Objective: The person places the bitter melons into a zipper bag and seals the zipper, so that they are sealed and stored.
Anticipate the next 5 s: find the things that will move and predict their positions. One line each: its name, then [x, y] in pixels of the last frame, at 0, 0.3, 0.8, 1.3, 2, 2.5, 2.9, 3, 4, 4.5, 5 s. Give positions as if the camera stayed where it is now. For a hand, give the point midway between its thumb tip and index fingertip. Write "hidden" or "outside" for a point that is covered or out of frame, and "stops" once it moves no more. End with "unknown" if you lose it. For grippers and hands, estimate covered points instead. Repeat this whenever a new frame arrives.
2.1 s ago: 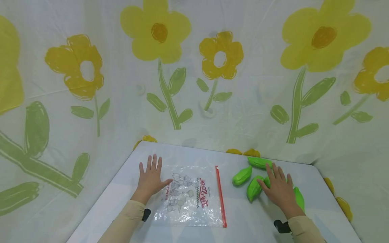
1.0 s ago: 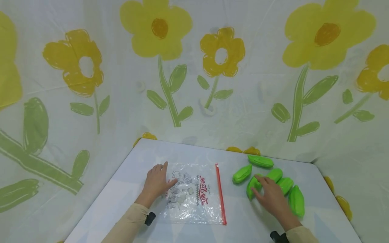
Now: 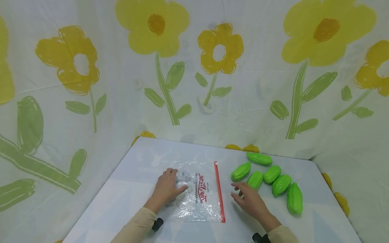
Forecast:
left hand: [180, 180] [183, 181] [187, 183] [188, 183] [198, 186] [208, 187] [211, 185] [211, 185] [211, 187] [214, 191] [213, 192]
right hand: [230, 191] [226, 193] [221, 191] [218, 190] [216, 187] [215, 188] [215, 188] [215, 188] [213, 192] stops

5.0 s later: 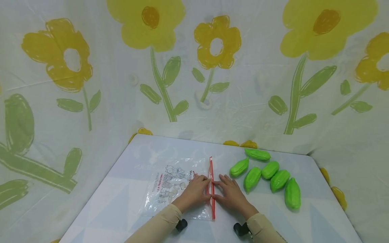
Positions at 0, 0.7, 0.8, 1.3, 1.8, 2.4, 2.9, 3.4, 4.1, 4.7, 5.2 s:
left hand: [211, 189] [204, 172] [203, 173] [203, 173] [202, 174] [203, 178] [206, 180] [203, 170] [205, 180] stops

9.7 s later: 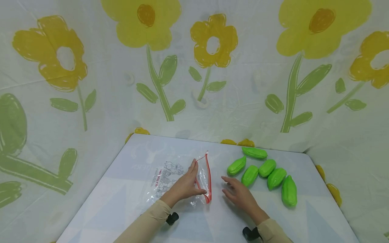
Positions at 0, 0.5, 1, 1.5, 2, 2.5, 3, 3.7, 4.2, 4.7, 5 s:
green bitter melon: [249, 177] [249, 177] [249, 177] [249, 177] [250, 178] [250, 179] [246, 185] [239, 192] [237, 190] stops
right hand: [221, 185] [233, 182] [244, 180] [250, 177] [250, 175] [250, 177] [247, 184] [238, 190] [236, 189] stops

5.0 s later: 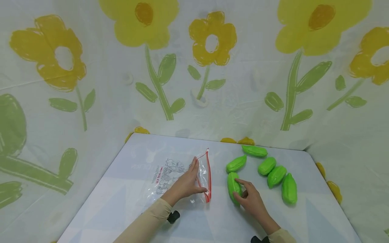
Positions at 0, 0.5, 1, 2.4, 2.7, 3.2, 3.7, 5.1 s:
green bitter melon: [235, 188] [231, 188] [223, 183] [212, 180] [210, 180] [207, 179] stops
right hand: [233, 187] [231, 186] [222, 184] [211, 180] [209, 179] [206, 179] stops

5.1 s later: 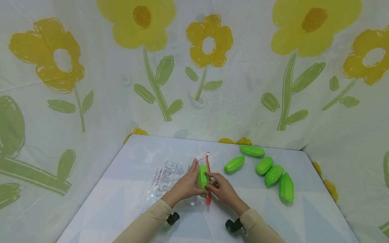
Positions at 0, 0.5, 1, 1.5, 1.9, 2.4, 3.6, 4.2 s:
right hand: [203, 180] [208, 179] [214, 178] [223, 177] [229, 175] [236, 167] [234, 163] [233, 170]

